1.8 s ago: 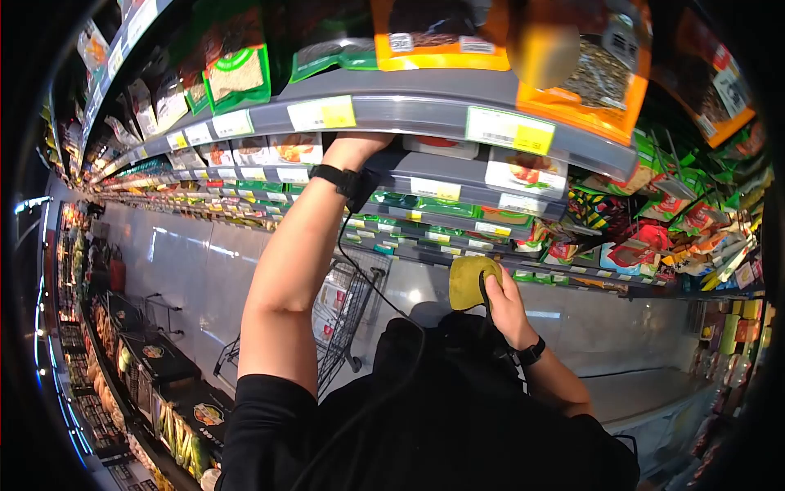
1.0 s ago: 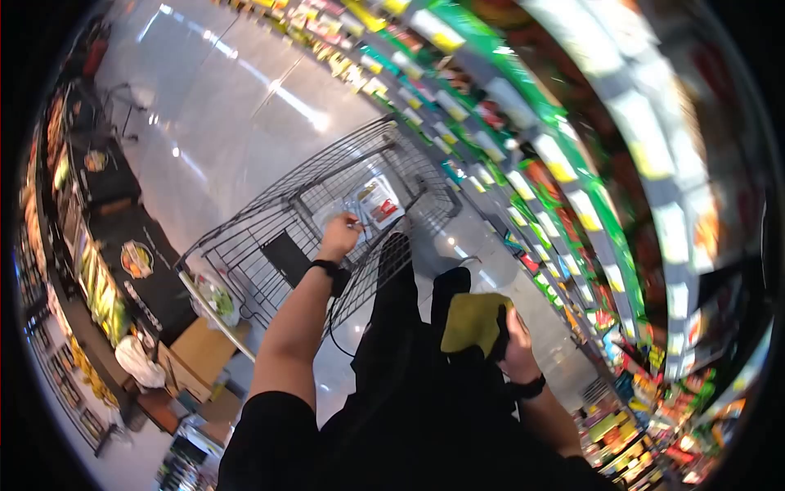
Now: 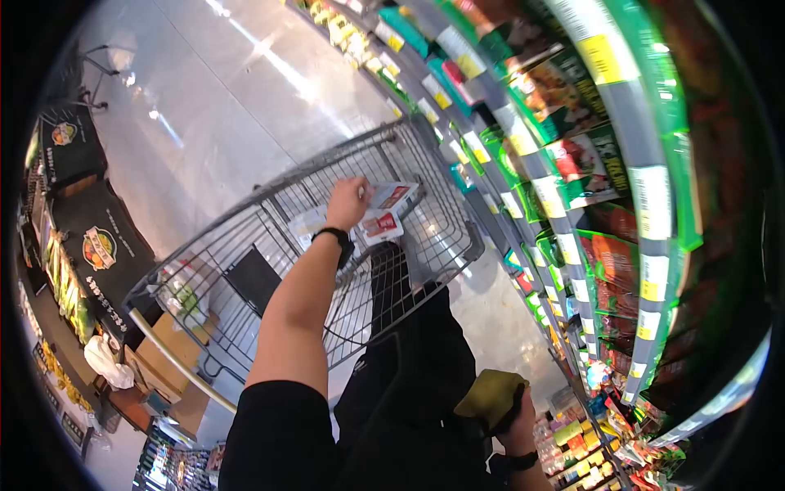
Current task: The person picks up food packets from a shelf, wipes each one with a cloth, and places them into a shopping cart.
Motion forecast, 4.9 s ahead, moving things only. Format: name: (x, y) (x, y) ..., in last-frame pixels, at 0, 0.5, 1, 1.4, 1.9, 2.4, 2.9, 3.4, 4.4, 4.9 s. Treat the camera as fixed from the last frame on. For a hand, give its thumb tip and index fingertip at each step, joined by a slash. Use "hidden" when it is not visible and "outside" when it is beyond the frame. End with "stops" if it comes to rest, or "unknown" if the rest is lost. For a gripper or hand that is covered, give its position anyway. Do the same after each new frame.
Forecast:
yellow-green cleaning cloth: (491, 398) (570, 469) (597, 483) outside outside outside outside outside outside outside
white seasoning packet with brown label: (390, 196) (522, 472) outside outside outside outside outside outside outside outside
left hand: (371, 193)/(366, 190) (524, 447)/(538, 440) outside/(599, 471) outside outside outside outside outside unknown
right hand: (531, 386)/(503, 377) outside/(570, 465) (588, 488)/(617, 471) outside outside outside outside outside outside outside

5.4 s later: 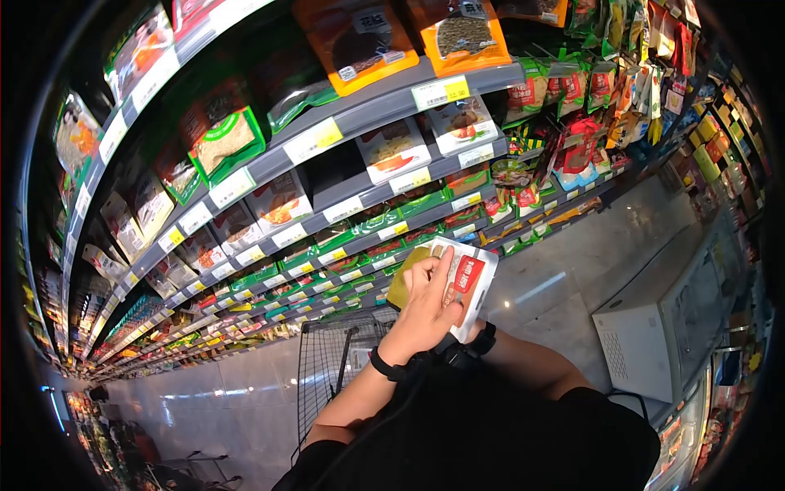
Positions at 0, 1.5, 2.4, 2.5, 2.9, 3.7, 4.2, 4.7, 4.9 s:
yellow-green cleaning cloth: (407, 277) (510, 245) (500, 249) (496, 249) (471, 256) (399, 297) (367, 344) stops
left hand: (470, 312)/(445, 252) (372, 150)/(354, 139) (363, 132)/(352, 117) (367, 137)/(357, 122) (366, 136)/(359, 125) (354, 294)/(348, 287) (360, 369)/(356, 369) (356, 356)/(356, 357) (349, 356)/(349, 357)
right hand: (444, 283)/(427, 268) (516, 221)/(504, 218) (506, 225)/(494, 224) (502, 226)/(489, 225) (477, 234)/(465, 234) (395, 286)/(393, 272) (367, 338)/(365, 331) stops

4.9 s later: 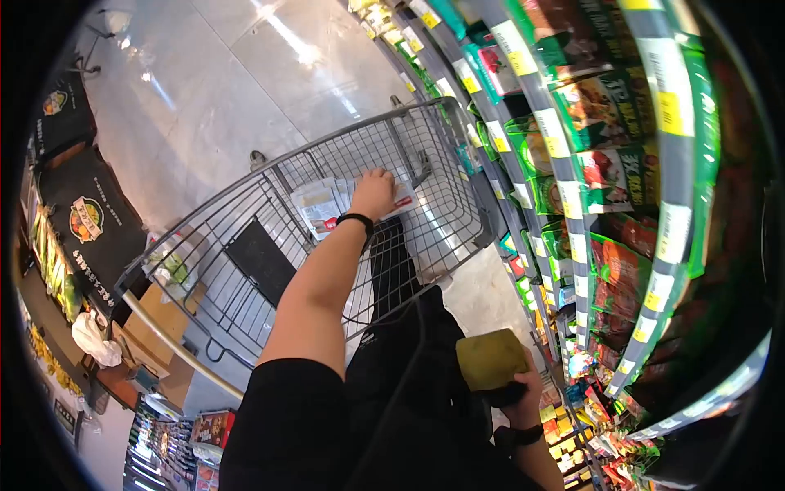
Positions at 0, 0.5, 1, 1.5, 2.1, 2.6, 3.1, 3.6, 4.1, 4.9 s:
yellow-green cleaning cloth: (491, 360) (577, 468) (575, 487) outside outside outside outside outside outside outside
white seasoning packet with red bowl picture: (395, 199) (511, 451) (552, 487) outside outside outside outside outside outside outside
left hand: (393, 187)/(389, 184) (550, 451)/(573, 422) outside/(578, 480) outside/(568, 489) outside outside outside outside outside/(608, 488) outside
right hand: (513, 376)/(510, 343) outside/(559, 480) outside/(579, 484) outside outside outside outside outside/(605, 483) outside outside

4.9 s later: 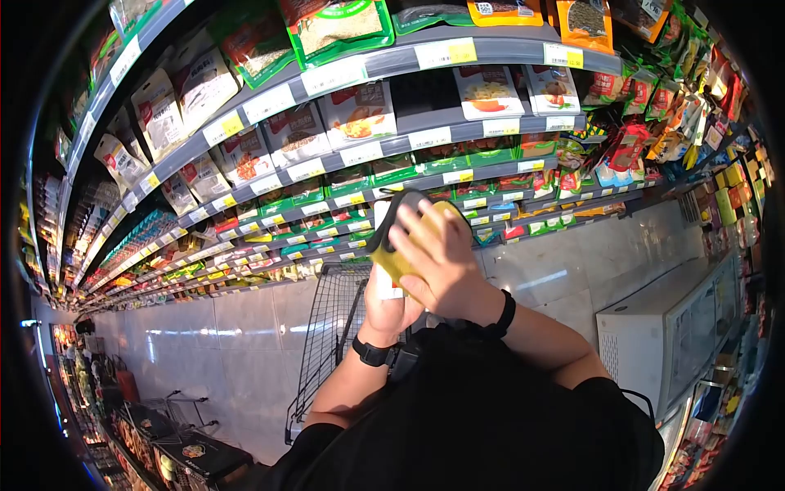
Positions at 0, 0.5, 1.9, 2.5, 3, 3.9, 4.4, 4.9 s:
yellow-green cleaning cloth: (407, 239) (402, 245) (439, 216) (540, 190) (552, 178) (554, 170) (551, 172) (550, 174)
white seasoning packet with red bowl picture: (386, 260) (393, 288) (442, 243) (472, 153) (490, 108) hidden hidden hidden
left hand: (379, 251)/(406, 217) (367, 250)/(407, 222) (463, 297)/(429, 209) (463, 144)/(459, 140) (461, 78)/(463, 86) (451, 94)/(449, 84) stops
right hand: (402, 281)/(394, 237) (398, 288)/(391, 229) (445, 239)/(449, 200) (550, 187)/(548, 177) (558, 176)/(550, 159) (559, 169)/(549, 153) (556, 171)/(546, 155) (554, 173)/(544, 157)

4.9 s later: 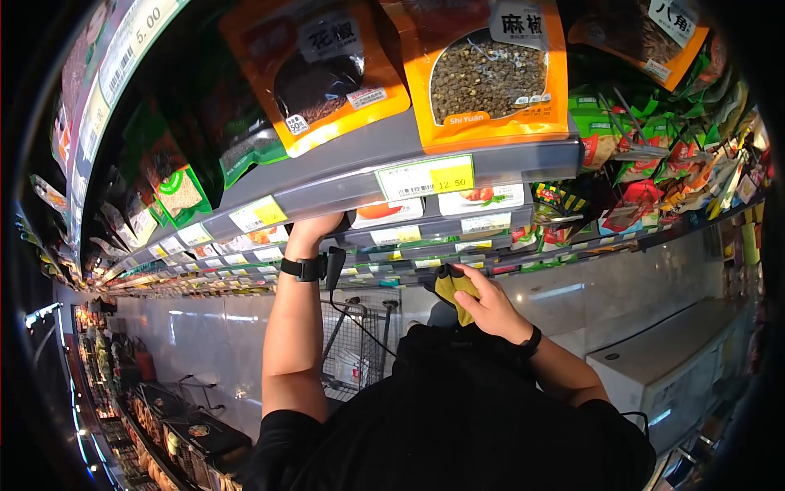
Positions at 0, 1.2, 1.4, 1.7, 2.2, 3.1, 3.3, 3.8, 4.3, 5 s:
yellow-green cleaning cloth: (455, 293) (338, 324) (313, 344) (315, 351) (322, 348) (301, 389) (305, 397) (280, 403) (264, 418) (318, 398)
white seasoning packet with orange label: hidden hidden hidden (332, 371) (340, 374) hidden hidden (267, 384) (272, 439) (335, 389)
left hand: (349, 187)/(349, 177) (294, 366)/(297, 366) (326, 383)/(328, 386) (335, 371)/(331, 368) (335, 370)/(335, 369) (315, 385)/(316, 376) (322, 406)/(328, 406) (268, 424)/(283, 399) (252, 445)/(270, 421) (290, 407)/(324, 392)
right hand: (458, 294)/(458, 266) (339, 313)/(338, 311) (312, 341)/(312, 332) (313, 348)/(314, 340) (318, 348)/(320, 338) (316, 403)/(316, 396) (317, 405)/(305, 396) (310, 431)/(275, 414) (277, 433)/(257, 413) (320, 425)/(300, 406)

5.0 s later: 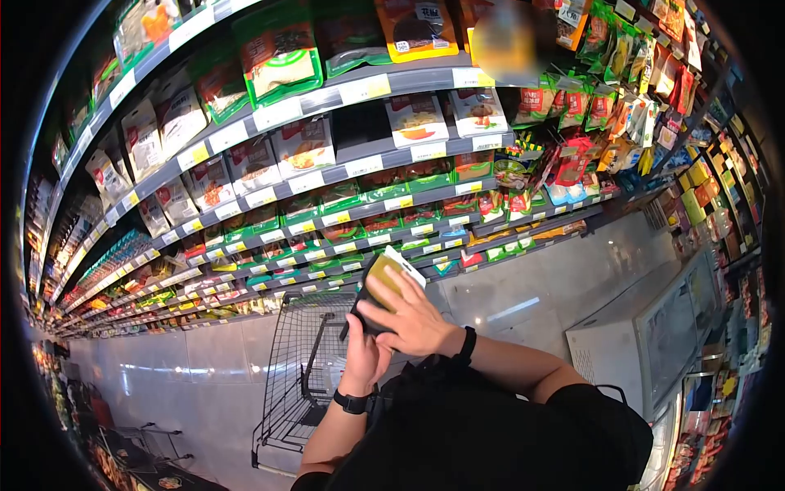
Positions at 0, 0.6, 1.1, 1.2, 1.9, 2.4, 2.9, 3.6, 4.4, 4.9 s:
yellow-green cleaning cloth: (381, 288) (465, 246) (434, 202) (434, 196) (435, 196) (447, 210) (457, 222) (466, 221) (458, 223) (455, 226)
white seasoning packet with orange label: (400, 273) (422, 240) (440, 209) (443, 203) (426, 216) (459, 208) (375, 153) (369, 132) (368, 130) hidden
left hand: (346, 313)/(381, 292) (399, 242)/(376, 231) (411, 222)/(423, 206) (412, 220)/(419, 205) (415, 224)/(423, 208) (483, 231)/(450, 185) (384, 166)/(370, 156) (365, 132)/(341, 134) (389, 138)/(372, 141) (397, 133)/(374, 132)
right hand: (379, 337)/(360, 304) (464, 203)/(429, 213) (446, 224)/(426, 199) (453, 232)/(424, 206) (442, 211)/(428, 183) (442, 208)/(436, 200) (455, 212)/(449, 204) (464, 214)/(459, 207) (457, 216)/(450, 209) (452, 220)/(445, 213)

